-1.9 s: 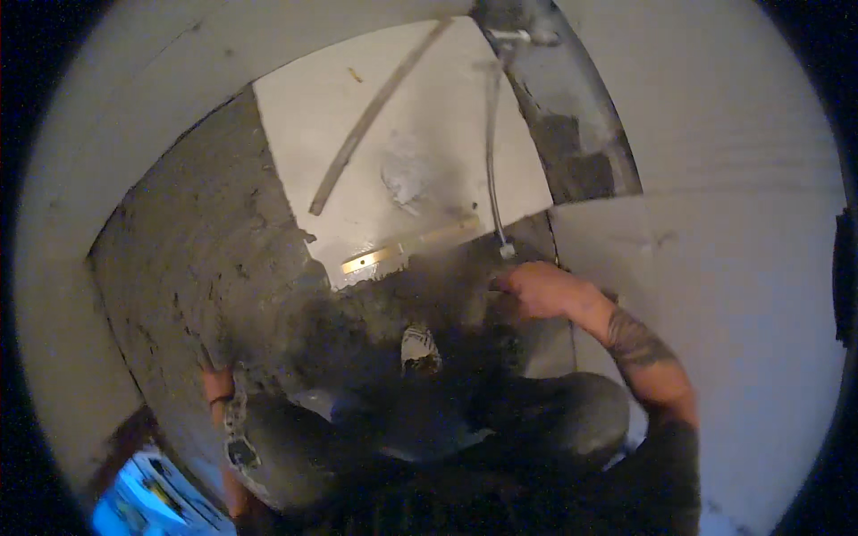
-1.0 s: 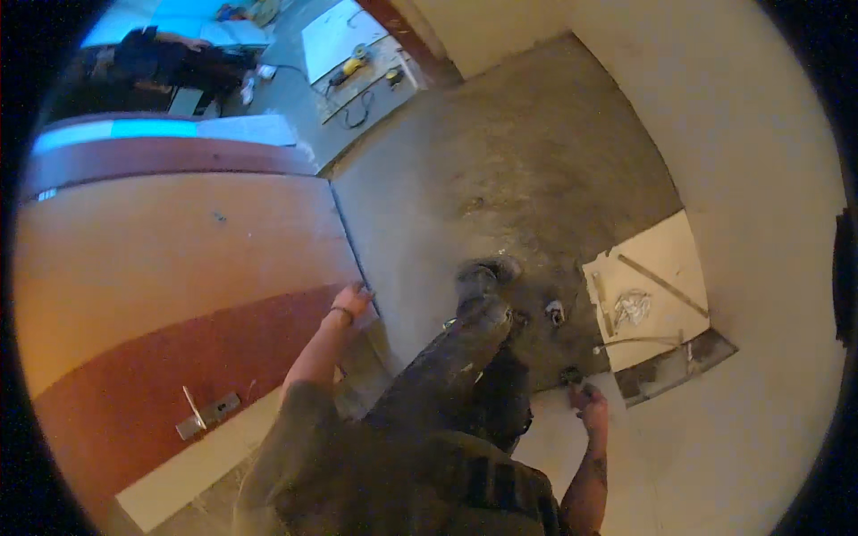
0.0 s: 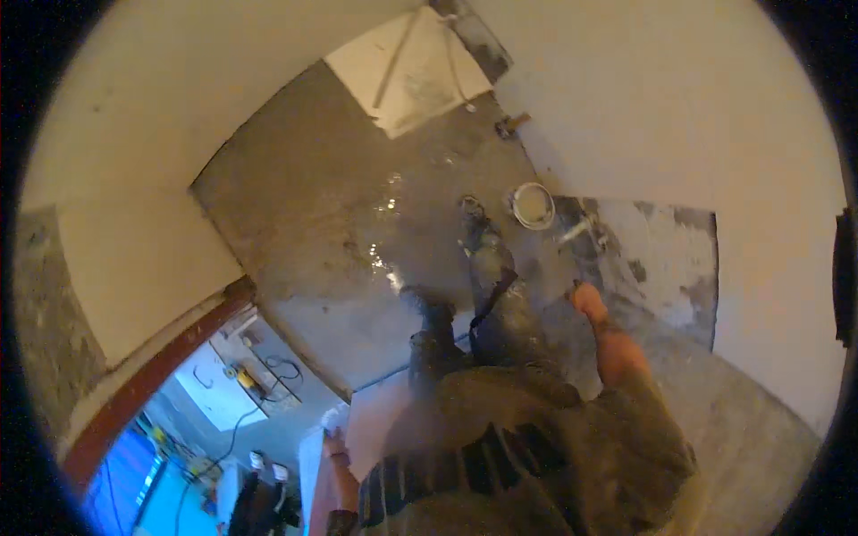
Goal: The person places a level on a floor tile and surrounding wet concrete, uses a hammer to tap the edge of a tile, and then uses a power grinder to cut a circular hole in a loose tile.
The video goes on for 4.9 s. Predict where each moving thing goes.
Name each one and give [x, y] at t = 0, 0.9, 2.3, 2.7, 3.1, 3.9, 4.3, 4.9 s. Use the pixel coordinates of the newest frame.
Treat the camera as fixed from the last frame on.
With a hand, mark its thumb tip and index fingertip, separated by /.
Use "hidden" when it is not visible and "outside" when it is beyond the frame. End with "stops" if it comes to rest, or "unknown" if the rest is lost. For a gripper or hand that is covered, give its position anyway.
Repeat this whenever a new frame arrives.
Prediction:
gold spirit level: [426, 114] [426, 114] [426, 114] [426, 114] [426, 114] [420, 112] [415, 113] [466, 66]
left hand: [338, 427]/[329, 422] [538, 216]/[533, 214] [530, 214]/[525, 210] [534, 217]/[530, 212] [545, 211]/[544, 205] [321, 154]/[305, 152] [303, 162]/[286, 156] [260, 240]/[247, 237]
right hand: [570, 292]/[576, 296] [532, 231]/[530, 236] [522, 220]/[524, 218] [527, 213]/[525, 219] [547, 198]/[540, 201] [434, 109]/[432, 107] [425, 118]/[424, 113] [466, 68]/[473, 64]

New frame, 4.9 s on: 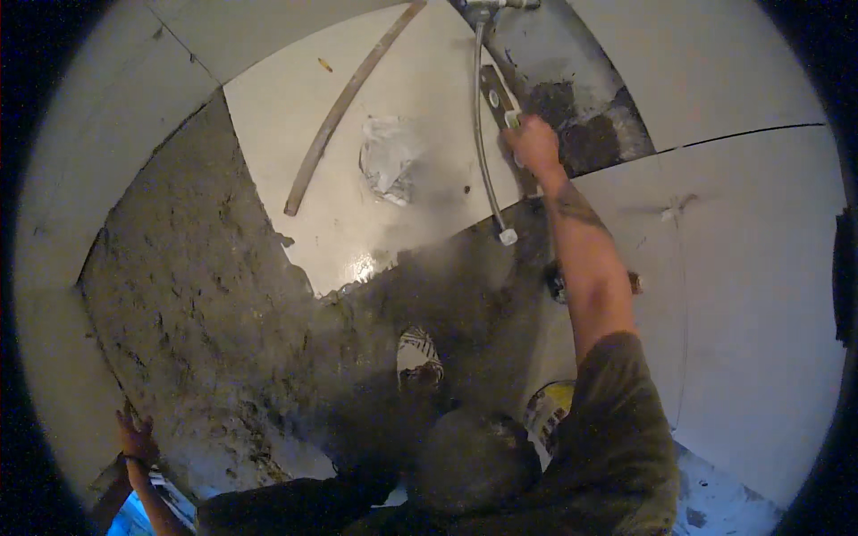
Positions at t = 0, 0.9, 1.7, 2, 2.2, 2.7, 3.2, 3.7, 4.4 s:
blue plastic scraper: hidden hidden hidden hidden hidden [515, 355] [358, 280] [276, 298] [305, 262]
left hand: [140, 416]/[127, 402] [131, 269]/[119, 257] [167, 332]/[155, 327] [175, 310]/[161, 302] [176, 313]/[165, 305] [152, 355]/[142, 347] [161, 419]/[156, 415] [166, 450]/[157, 441] [168, 459]/[162, 451]
right hand: [508, 131]/[523, 126] [573, 458]/[569, 440] [593, 460]/[597, 444] [599, 463]/[604, 446] [601, 462]/[605, 444] [533, 344]/[540, 306] [390, 266]/[402, 252] [289, 266]/[294, 250] [313, 231]/[321, 227]

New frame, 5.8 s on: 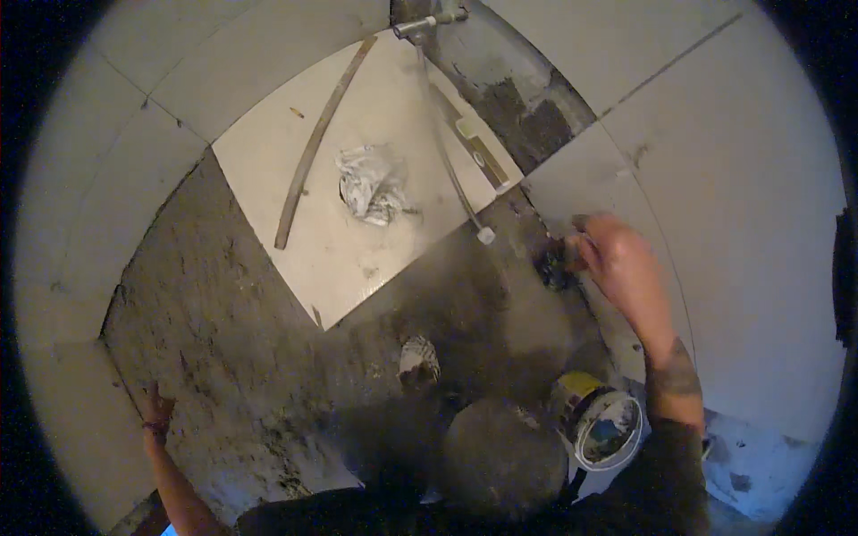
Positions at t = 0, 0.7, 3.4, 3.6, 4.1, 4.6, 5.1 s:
gold spirit level: [472, 141] [469, 133] [382, 256] [459, 202] [519, 161] [514, 173] [451, 263]
braided metal water hose: [440, 141] [440, 141] [440, 141] [440, 141] [440, 141] [433, 141] [397, 141]
right hand: [585, 245]/[583, 233] [499, 179]/[512, 168] [469, 248]/[470, 233] [499, 269]/[502, 262] [543, 211]/[547, 212] [535, 230]/[542, 229] [534, 251]/[537, 236]

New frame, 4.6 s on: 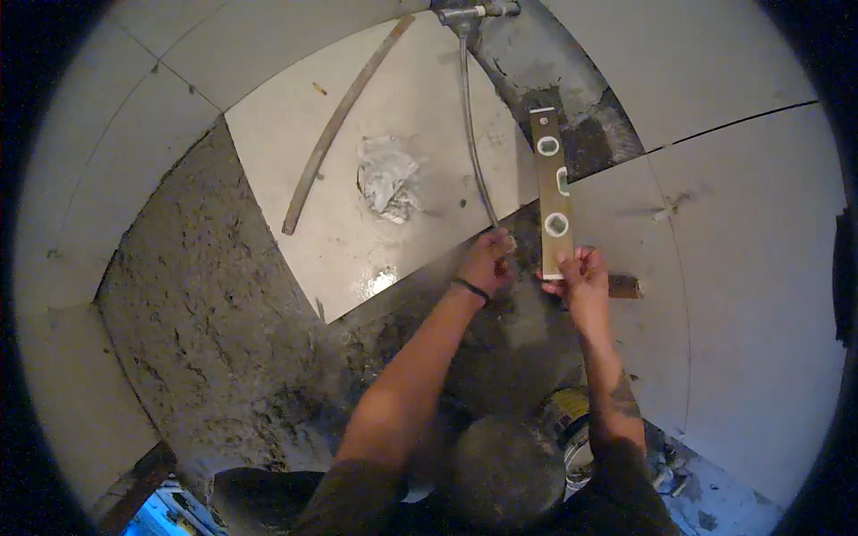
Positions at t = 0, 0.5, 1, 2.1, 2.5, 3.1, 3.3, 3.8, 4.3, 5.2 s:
gold spirit level: [552, 192] [472, 269] [418, 262] [419, 259] [421, 257] [427, 259] [423, 263] [422, 255] stops
braided metal water hose: [472, 141] [437, 138] [435, 142] [448, 156] [452, 157] [453, 191] stops
left hand: [507, 245]/[500, 227] [352, 185]/[358, 184] [367, 194]/[367, 194] [379, 214]/[382, 211] [381, 215]/[383, 211] [358, 296]/[353, 272] [360, 294]/[353, 281] stops
right hand: [562, 252]/[569, 251] [555, 270]/[561, 255] [489, 233]/[479, 220] [493, 230]/[486, 212] [491, 228]/[484, 211] [498, 240]/[497, 210] [493, 256]/[493, 224] [509, 267]/[511, 237] [514, 268]/[515, 239] [512, 272]/[516, 244]

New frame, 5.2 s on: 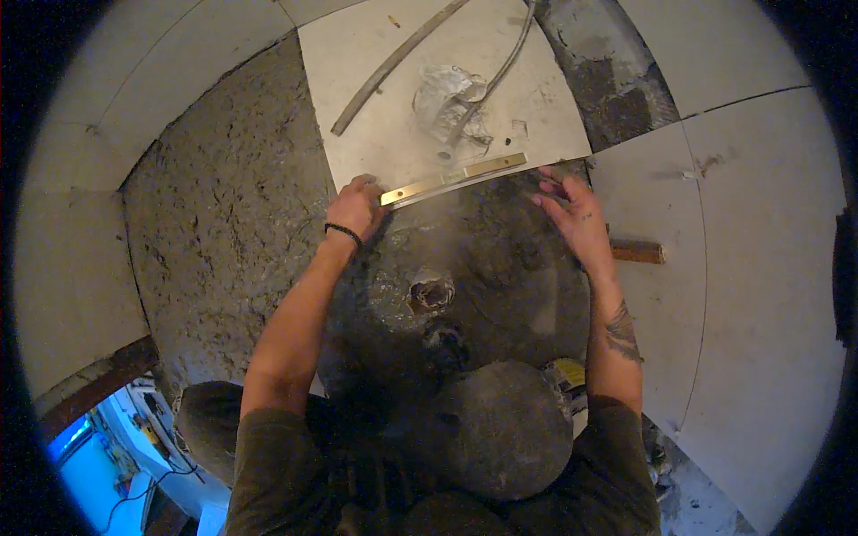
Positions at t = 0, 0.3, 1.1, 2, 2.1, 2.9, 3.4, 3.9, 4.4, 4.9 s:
gold spirit level: [453, 178] [452, 178] [451, 178] [451, 178] [451, 177] [452, 178] [449, 179] [458, 180] [564, 178] [544, 77]
left hand: [381, 209]/[380, 194] [383, 208]/[380, 193] [381, 207]/[381, 193] [381, 208]/[381, 194] [382, 208]/[380, 194] [384, 207]/[381, 194] [379, 212]/[378, 195] [266, 202]/[262, 172] [171, 321]/[165, 307] [174, 330]/[167, 316]
right hand: [538, 200]/[546, 175] [537, 202]/[544, 176] [535, 201]/[542, 174] [533, 202]/[540, 176] [535, 203]/[541, 179] [535, 205]/[541, 182] [526, 207]/[530, 184] [492, 172]/[486, 164] [604, 225]/[607, 214] [557, 113]/[564, 112]

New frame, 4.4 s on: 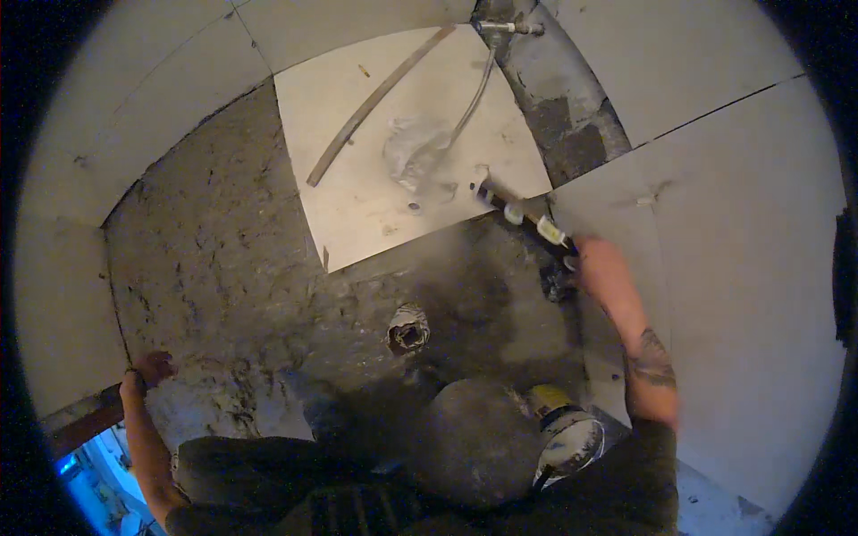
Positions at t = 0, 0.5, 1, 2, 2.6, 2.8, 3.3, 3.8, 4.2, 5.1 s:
gold spirit level: [528, 220] [512, 122] [498, 135] stops
left hand: [160, 360]/[153, 346] [163, 369]/[156, 355] [164, 405]/[154, 390] [179, 344]/[173, 326] [183, 328]/[179, 311] [182, 333]/[175, 316] [137, 292]/[133, 281] [143, 310]/[144, 303] [148, 323]/[148, 319] [183, 300]/[184, 284]
right hand: [570, 257]/[573, 246] [523, 153]/[530, 152] [515, 150]/[528, 144] [508, 259]/[522, 245] [511, 264]/[523, 253] [511, 265]/[525, 254] [470, 179]/[480, 172] [431, 146]/[445, 144] [430, 117]/[445, 119] [592, 384]/[594, 380]

